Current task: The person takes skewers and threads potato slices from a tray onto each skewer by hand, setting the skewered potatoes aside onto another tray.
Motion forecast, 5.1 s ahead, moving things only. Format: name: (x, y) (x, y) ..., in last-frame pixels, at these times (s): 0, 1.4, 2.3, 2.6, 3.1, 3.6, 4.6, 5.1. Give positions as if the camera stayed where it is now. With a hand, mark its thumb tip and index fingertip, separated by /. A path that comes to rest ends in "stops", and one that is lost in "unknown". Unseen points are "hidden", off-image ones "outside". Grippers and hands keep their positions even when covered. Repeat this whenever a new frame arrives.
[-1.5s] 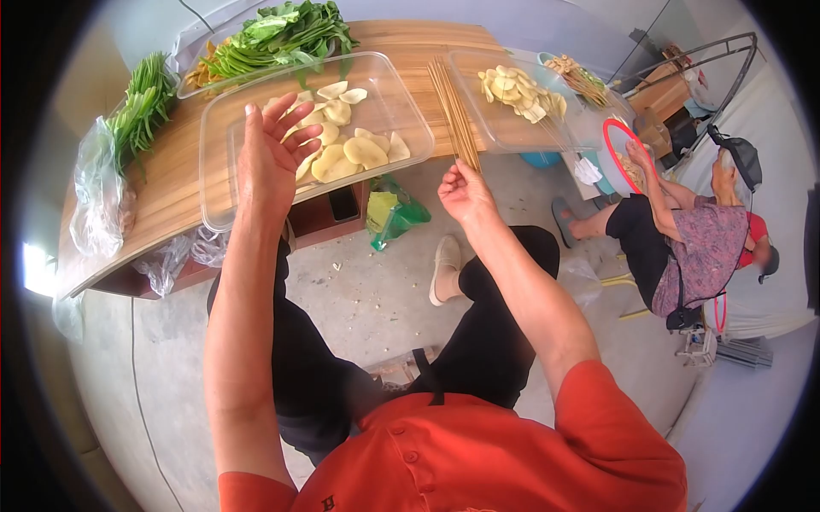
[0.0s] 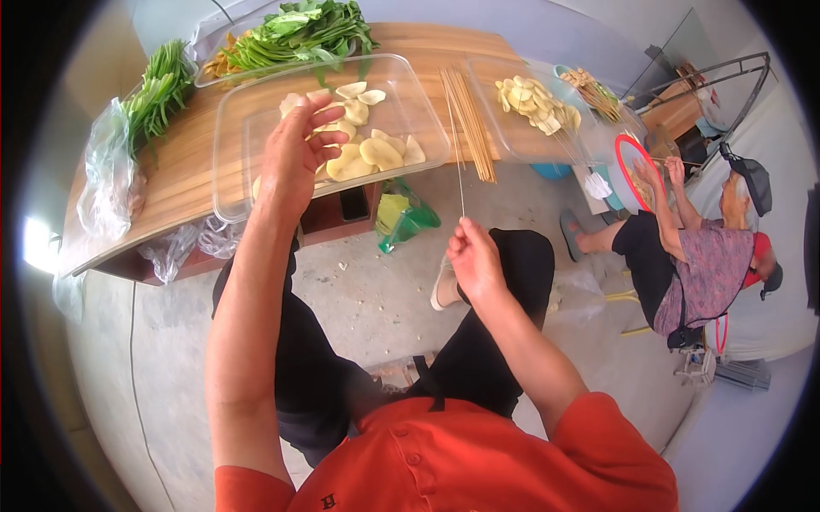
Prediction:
thin bamboo skewer: (459, 173) (439, 130) (457, 136) (454, 136) (453, 127) (453, 140) (403, 153) (402, 151)
broad squarish potato slice: hidden hidden hidden hidden hidden (365, 106) (365, 89) (371, 93)
left hand: (303, 100)/(330, 100) (292, 101)/(296, 99) (364, 139)/(369, 129) (336, 110)/(341, 100) (360, 124)/(367, 110) (367, 110)/(364, 103) (353, 91)/(357, 85) (356, 97)/(358, 91)
right hand: (468, 221)/(464, 224) (432, 143)/(416, 140) (453, 144)/(439, 144) (449, 145)/(433, 140) (451, 135)/(434, 128) (453, 140)/(436, 136) (408, 170)/(390, 158) (410, 162)/(389, 157)

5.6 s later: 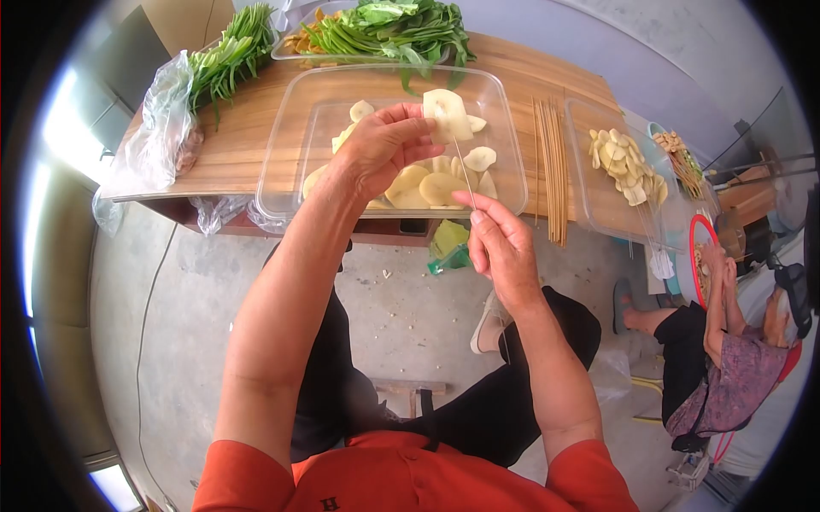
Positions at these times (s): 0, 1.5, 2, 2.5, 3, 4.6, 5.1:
thin bamboo skewer: hidden (472, 200) (475, 201) (480, 200) (480, 201) (510, 206) (540, 219)
broad squarish potato slice: (447, 116) (456, 133) (460, 134) (474, 162) (474, 156) (511, 180) hidden
left hand: (429, 121)/(430, 116) (437, 124)/(441, 122) (440, 128)/(440, 120) (456, 145)/(455, 139) (461, 147)/(456, 144) (360, 95)/(360, 102) unknown

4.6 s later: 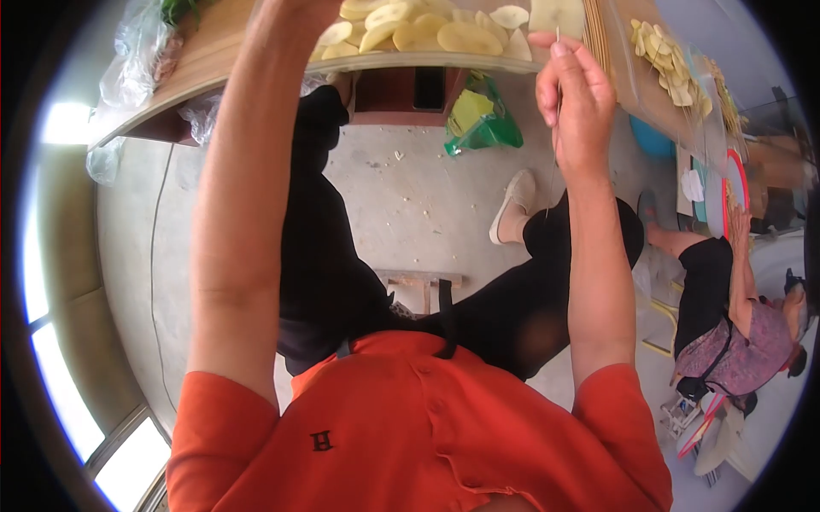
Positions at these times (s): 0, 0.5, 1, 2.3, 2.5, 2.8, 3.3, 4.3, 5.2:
thin bamboo skewer: (557, 46) (593, 70) (622, 93) (528, 50) (498, 46) (479, 42) (484, 43) stops
broad squarish potato slice: (557, 15) hidden hidden (520, 10) (487, 10) (469, 11) stops

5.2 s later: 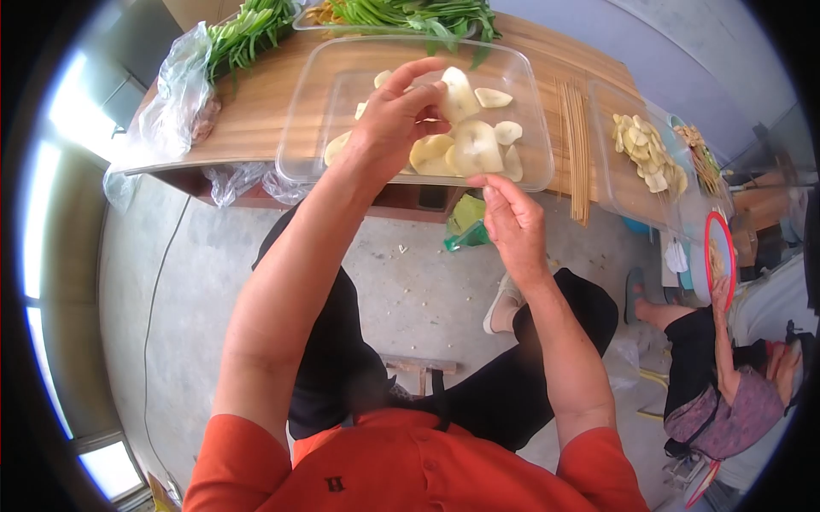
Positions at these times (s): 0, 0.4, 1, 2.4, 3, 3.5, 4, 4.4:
thin bamboo skewer: (486, 178) (492, 176) hidden (508, 171) hidden hidden hidden hidden
broad squarish potato slice: (477, 148) (484, 149) hidden (502, 149) hidden hidden hidden hidden
oblong potato slice: (457, 95) (467, 98) hidden (491, 92) hidden hidden hidden hidden
left hand: (442, 81)/(451, 78) (451, 87)/(463, 68) (489, 88)/(491, 70) (477, 89)/(485, 69) (509, 98)/(510, 72) (500, 85)/(506, 71) (478, 99)/(485, 81) (475, 94)/(474, 81)
right hand: (488, 190)/(471, 185) (495, 187)/(477, 180) (501, 178)/(489, 170) (509, 183)/(491, 176) (516, 187)/(515, 178) (510, 180)/(501, 170) (516, 200)/(509, 186) (505, 194)/(501, 180)

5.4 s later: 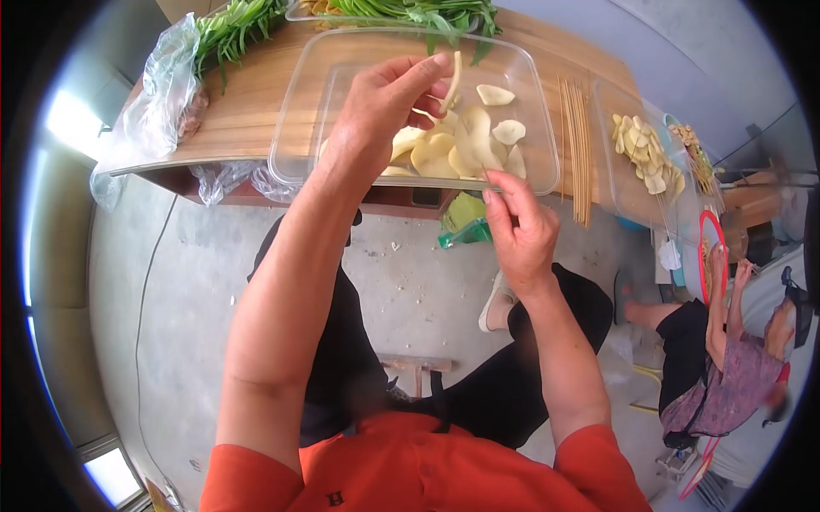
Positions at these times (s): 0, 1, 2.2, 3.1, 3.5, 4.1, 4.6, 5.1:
thin bamboo skewer: (486, 177) (493, 174) (502, 177) (501, 179) (501, 175) (497, 172) (502, 173) (502, 166)
broad squarish potato slice: (475, 138) (484, 143) (488, 148) (491, 152) (494, 151) (493, 130) (499, 133) (495, 124)
oblong potato slice: (452, 81) (459, 90) (462, 96) (470, 104) (481, 111) (478, 86) (481, 92) (474, 82)
left hand: (443, 60)/(445, 77) (442, 75)/(448, 83) (444, 82)/(443, 72) (452, 92)/(451, 82) (464, 98)/(466, 90) (487, 112)/(485, 101) (497, 128)/(489, 107) (496, 125)/(487, 102)
right hand: (488, 192)/(493, 175) (497, 196)/(499, 177) (503, 194)/(496, 179) (503, 196)/(494, 181) (507, 187)/(497, 176) (499, 190)/(484, 185) (506, 191)/(499, 181) (507, 184)/(492, 174)

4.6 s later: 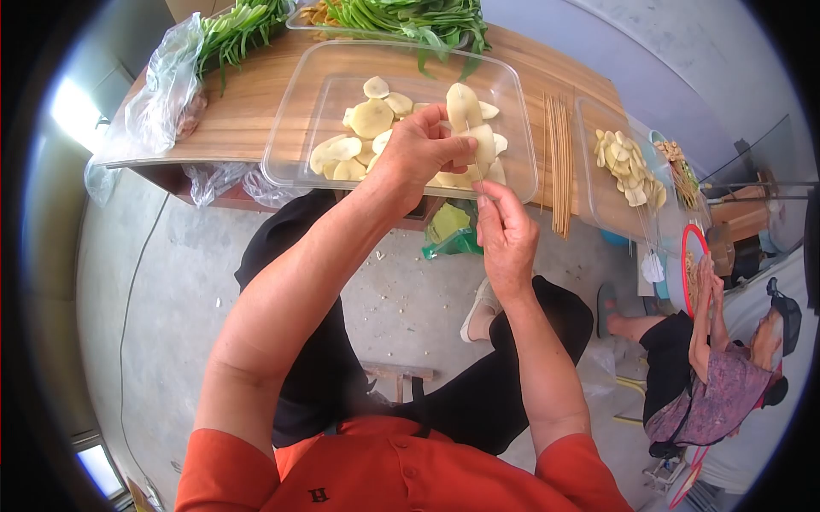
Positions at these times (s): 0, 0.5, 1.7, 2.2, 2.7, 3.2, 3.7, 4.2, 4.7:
thin bamboo skewer: (480, 183) (480, 176) (626, 171) (616, 180) hidden hidden hidden hidden hidden
broad squarish potato slice: (478, 145) (474, 136) (613, 130) (598, 145) stops
oblong potato slice: (463, 106) (456, 96) (607, 112) (596, 132) stops
left hand: (476, 140)/(470, 120) (475, 137)/(469, 115) (425, 93)/(429, 83) (428, 93)/(439, 88) (427, 92)/(438, 90) (415, 85)/(429, 86) (416, 93)/(432, 94) stops
right hand: (483, 200)/(477, 191) (484, 193)/(471, 183) (622, 173)/(616, 168) (611, 171)/(602, 170) (619, 188)/(614, 191) (538, 208)/(549, 205) (555, 237)/(567, 234) (557, 224)/(561, 218) (546, 222)/(550, 203)

